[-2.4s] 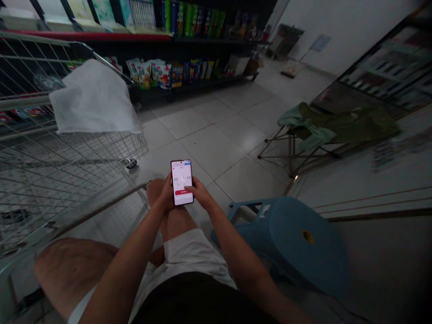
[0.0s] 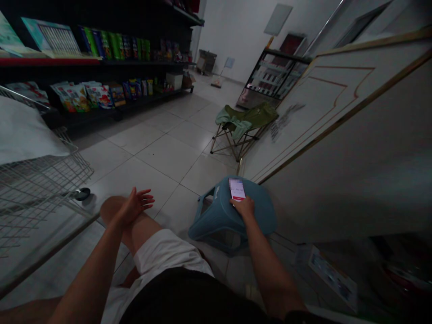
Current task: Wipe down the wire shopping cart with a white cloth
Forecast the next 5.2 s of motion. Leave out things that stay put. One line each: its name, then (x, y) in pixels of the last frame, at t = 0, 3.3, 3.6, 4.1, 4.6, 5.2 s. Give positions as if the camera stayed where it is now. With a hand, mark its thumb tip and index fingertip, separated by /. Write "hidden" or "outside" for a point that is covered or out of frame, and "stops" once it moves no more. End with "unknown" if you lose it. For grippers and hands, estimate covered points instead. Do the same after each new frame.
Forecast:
smartphone: (237, 189) (213, 192) (213, 192) hidden hidden hidden
white cloth: (26, 131) outside outside outside outside outside
wire shopping cart: (30, 184) outside outside outside outside outside
left hand: (137, 187)/(150, 191) outside outside unknown
right hand: (231, 200)/(243, 197) outside/(18, 142) outside outside outside (4, 206)/outside

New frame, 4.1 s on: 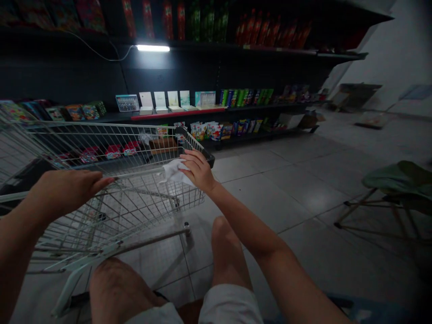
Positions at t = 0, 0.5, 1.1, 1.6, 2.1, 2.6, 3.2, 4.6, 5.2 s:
white cloth: (175, 172) (164, 179) (164, 212) (162, 172) (166, 206) (169, 203) (170, 205) (194, 162) (177, 163)
wire shopping cart: (105, 184) (104, 182) (106, 184) (109, 181) (115, 179) (114, 178) (112, 180) (111, 182) (108, 181)
left hand: (109, 183)/(94, 187) (126, 174)/(109, 180) (137, 168)/(120, 174) (137, 167)/(121, 174) (154, 160)/(141, 166) (155, 159)/(141, 164) (154, 161)/(141, 165) (151, 163)/(139, 169) (150, 164)/(137, 169)
right hand: (179, 170)/(178, 167) (161, 186)/(156, 180) (171, 195)/(161, 192) (167, 177)/(163, 169) (171, 199)/(167, 203) (173, 206)/(173, 209) (177, 200)/(174, 203) (203, 154)/(195, 161) (186, 160)/(182, 161)

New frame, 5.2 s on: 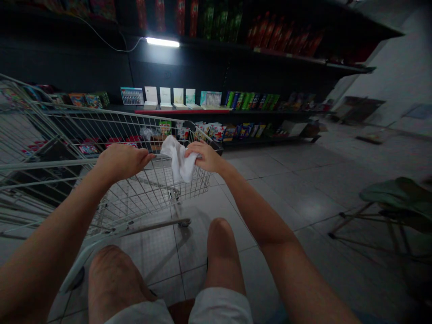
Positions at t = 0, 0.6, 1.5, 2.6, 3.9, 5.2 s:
white cloth: (180, 158) (159, 164) (203, 164) (172, 177) (183, 187) (175, 206)
wire shopping cart: (108, 171) (113, 169) (114, 166) (111, 159) (124, 150) (123, 150)
left hand: (152, 157)/(139, 161) (151, 158)/(137, 163) (134, 164)/(117, 166) (157, 163)/(156, 164) (178, 167)/(163, 175) (165, 172)/(150, 180)
right hand: (189, 157)/(185, 157) (160, 160)/(165, 155) (208, 158)/(209, 159) (180, 173)/(176, 169) (190, 190)/(182, 188) (176, 218)/(169, 212)

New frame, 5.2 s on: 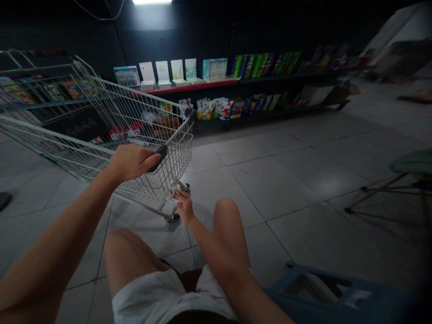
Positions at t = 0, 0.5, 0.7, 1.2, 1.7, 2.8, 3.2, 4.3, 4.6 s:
white cloth: (178, 191) (169, 178) (154, 164) (163, 141) (174, 153) (170, 197) (163, 164) (163, 139) (171, 176)
wire shopping cart: (111, 137) (106, 141) (104, 142) (102, 142) (108, 141) (107, 144) (107, 141) (102, 139) (104, 139)
left hand: (159, 157)/(146, 167) (147, 166)/(132, 178) (140, 171)/(127, 181) (133, 178)/(116, 190) (156, 163)/(144, 164) (149, 164)/(141, 166) (148, 165)/(139, 166) (128, 172)/(119, 179) (150, 153)/(143, 158)
right hand: (180, 202)/(173, 196) (170, 185)/(162, 180) (166, 174)/(154, 165) (171, 156)/(160, 143) (171, 171)/(169, 157) (166, 208)/(159, 200) (168, 181)/(164, 169) (171, 161)/(164, 147) (176, 182)/(169, 174)

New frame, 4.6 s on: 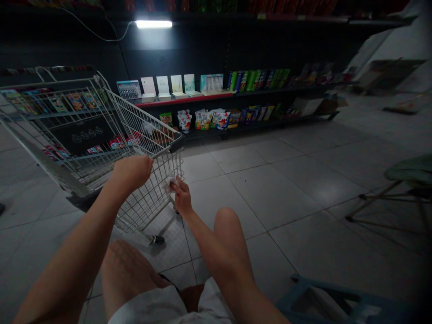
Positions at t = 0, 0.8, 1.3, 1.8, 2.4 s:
white cloth: (171, 184) (159, 159) (173, 157) (166, 159) (161, 147)
wire shopping cart: (108, 148) (106, 148) (104, 149) (103, 149) (95, 153)
left hand: (152, 162)/(145, 167) (148, 163)/(141, 167) (146, 164)/(138, 170) (140, 167)/(132, 172) (128, 176)/(118, 181)
right hand: (177, 190)/(169, 182) (160, 172)/(155, 169) (171, 160)/(174, 148) (170, 163)/(162, 156) (162, 156)/(150, 154)

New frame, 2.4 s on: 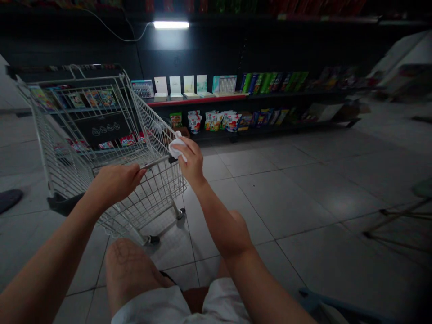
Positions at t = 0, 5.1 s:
white cloth: (178, 147) (165, 165)
wire shopping cart: (115, 148) (111, 160)
left hand: (144, 173)/(134, 177) (94, 187)/(91, 195)
right hand: (177, 155)/(166, 153) (172, 163)/(161, 167)

